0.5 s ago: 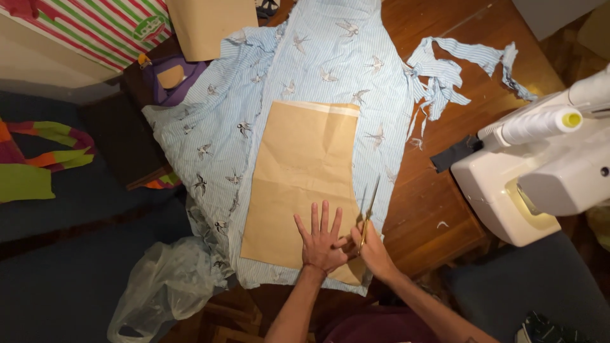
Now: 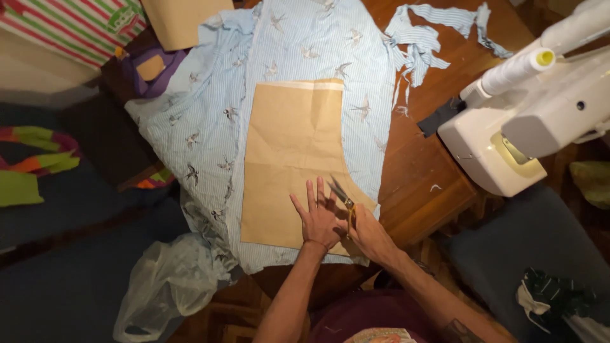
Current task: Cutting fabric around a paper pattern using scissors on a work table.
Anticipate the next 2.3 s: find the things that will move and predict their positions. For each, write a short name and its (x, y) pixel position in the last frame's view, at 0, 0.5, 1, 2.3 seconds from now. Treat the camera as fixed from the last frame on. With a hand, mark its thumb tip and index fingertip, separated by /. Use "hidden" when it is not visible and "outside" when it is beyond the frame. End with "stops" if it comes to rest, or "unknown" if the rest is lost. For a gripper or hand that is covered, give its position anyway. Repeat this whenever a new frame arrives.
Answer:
gold-handled scissors: (350, 206) (355, 192) (351, 197) (351, 212)
left hand: (340, 221)/(333, 186) (338, 197)/(342, 173) (341, 127)/(336, 103) (344, 125)/(335, 93)

